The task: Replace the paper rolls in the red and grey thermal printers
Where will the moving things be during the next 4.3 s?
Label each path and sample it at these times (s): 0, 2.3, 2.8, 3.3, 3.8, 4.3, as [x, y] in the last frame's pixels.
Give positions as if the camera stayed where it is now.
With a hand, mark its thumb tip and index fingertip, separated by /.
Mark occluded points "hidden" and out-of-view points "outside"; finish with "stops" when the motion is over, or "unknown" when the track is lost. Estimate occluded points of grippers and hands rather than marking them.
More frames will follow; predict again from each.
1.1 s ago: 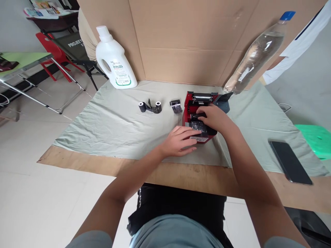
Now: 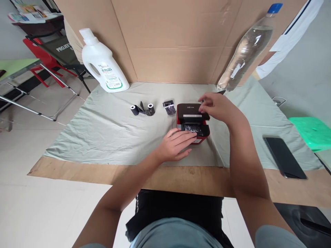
red thermal printer: [192, 124] [189, 95] stops
thin black paper roll: [169, 106] hidden [171, 107] [169, 107] [166, 107] [161, 106]
left hand: [190, 148]/[199, 139] [175, 93]/[176, 90] [169, 106]/[173, 102] [167, 107]/[166, 97] [163, 105]/[162, 101] [157, 106]/[162, 103]
right hand: [200, 108]/[197, 103] [205, 102]/[206, 96] [206, 109]/[222, 99] stops

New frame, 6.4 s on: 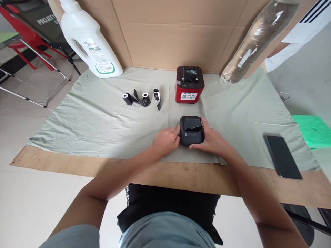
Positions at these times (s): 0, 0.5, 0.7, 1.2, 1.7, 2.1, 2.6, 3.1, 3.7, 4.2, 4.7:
black paper roll with white core: hidden hidden hidden hidden [191, 123] [190, 124] [184, 126] [179, 119] [176, 113] [153, 101] [133, 113]
left hand: [176, 136]/[179, 127] [175, 133]/[180, 127] [177, 132]/[184, 123] [177, 135]/[189, 131] [178, 135]/[191, 133] [179, 134]/[191, 132] [179, 126]/[180, 120] [178, 124]/[174, 115] [173, 118]/[171, 110] [177, 122]/[178, 118] [180, 127]/[181, 128]
right hand: [189, 146]/[198, 116] [192, 142]/[199, 115] [197, 129]/[198, 117] [214, 123]/[202, 126] [201, 116]/[195, 115] [190, 124]/[192, 123] [190, 127]/[187, 126] [181, 121]/[180, 119] [179, 115]/[178, 111] [151, 104]/[145, 99] [133, 99]/[134, 94]

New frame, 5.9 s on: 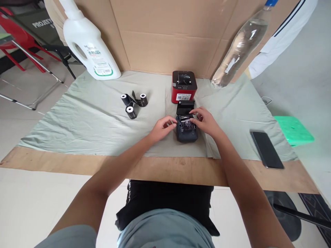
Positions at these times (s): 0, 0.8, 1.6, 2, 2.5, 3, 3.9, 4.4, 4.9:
red thermal printer: [184, 87] [184, 87] [184, 87] [184, 87] [184, 87] [184, 87] [185, 104] [183, 117] [183, 117]
grey thermal printer: [187, 127] [187, 126] [187, 127] [186, 127] [209, 100] [205, 92] [207, 95] stops
left hand: [177, 124]/[176, 124] [181, 136]/[187, 131] [173, 127]/[182, 116] [171, 125]/[175, 112] [180, 133]/[183, 122] [179, 128]/[180, 116] [171, 121]/[168, 96] [166, 133]/[166, 112] [165, 134]/[168, 117]
right hand: [191, 119]/[189, 114] [192, 106]/[191, 106] [192, 122]/[191, 110] [184, 131]/[197, 116] [199, 110]/[224, 90] [198, 99]/[214, 83] [184, 116]/[196, 97] [181, 132]/[197, 112] [182, 133]/[196, 112]

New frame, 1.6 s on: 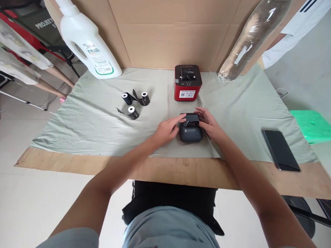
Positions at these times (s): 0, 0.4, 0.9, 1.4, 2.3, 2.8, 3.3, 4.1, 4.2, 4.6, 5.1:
red thermal printer: [187, 83] [187, 83] [187, 83] [187, 83] [188, 103] [187, 117] [186, 117] [186, 117] [186, 117] [184, 118] [186, 112]
grey thermal printer: [190, 127] [190, 128] [214, 97] [211, 88] [212, 92] stops
left hand: [176, 127]/[185, 115] [173, 125]/[178, 112] [184, 133]/[186, 121] [182, 129]/[183, 116] [173, 121]/[170, 95] [168, 134]/[168, 113] [167, 135]/[169, 118] [165, 134]/[171, 121] [164, 133]/[171, 121] [172, 128]/[177, 115] [177, 140]/[180, 136]
right hand: [195, 122]/[195, 109] [187, 132]/[201, 115] [203, 109]/[232, 86] [203, 96]/[220, 78] [187, 116]/[200, 95] [184, 133]/[202, 111] [185, 134]/[200, 111] [197, 127]/[196, 110] [198, 125]/[197, 109] [204, 109]/[202, 92] [187, 109]/[184, 111]

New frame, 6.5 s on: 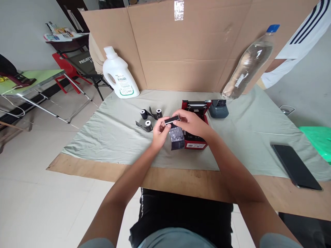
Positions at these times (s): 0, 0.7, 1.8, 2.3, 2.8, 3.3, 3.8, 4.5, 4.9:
black paper roll with white core: [148, 126] [148, 126] [148, 126] [154, 116] [193, 120] [193, 123] [192, 127] hidden hidden
black paper roll with printed tail: [172, 121] [172, 119] hidden hidden [162, 109] stops
left hand: [171, 124]/[169, 119] [169, 122]/[170, 117] [179, 130]/[180, 129] [179, 129]/[179, 130] [192, 121]/[191, 115] [191, 146]/[187, 138] [192, 146]/[195, 139] [190, 143]/[196, 130] [184, 125]/[181, 110]
right hand: [175, 123]/[173, 121] [173, 122]/[170, 119] [146, 110]/[147, 112] [158, 117]/[154, 117] [196, 121]/[192, 118] [199, 124]/[195, 121] [199, 123]/[198, 128] [207, 122]/[203, 116] [207, 128]/[206, 112]

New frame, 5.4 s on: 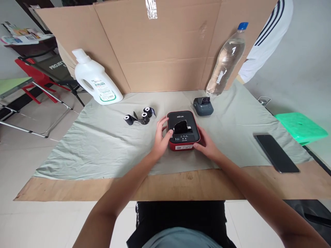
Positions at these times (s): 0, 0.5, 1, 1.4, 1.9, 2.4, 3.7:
red thermal printer: [183, 130] [178, 108] [176, 101] stops
grey thermal printer: [203, 106] [203, 106] [203, 106] [201, 108] [187, 139] stops
left hand: [171, 130]/[170, 120] [169, 102]/[167, 96] [167, 102]/[164, 99] [173, 131]/[170, 119] [179, 147]/[179, 135] [175, 147]/[179, 141] [180, 149]/[187, 142]
right hand: [191, 142]/[193, 122] [181, 120]/[185, 102] [186, 107]/[193, 93] [196, 117]/[210, 105] [179, 150]/[195, 130] [181, 153]/[195, 130] [193, 127]/[189, 127]

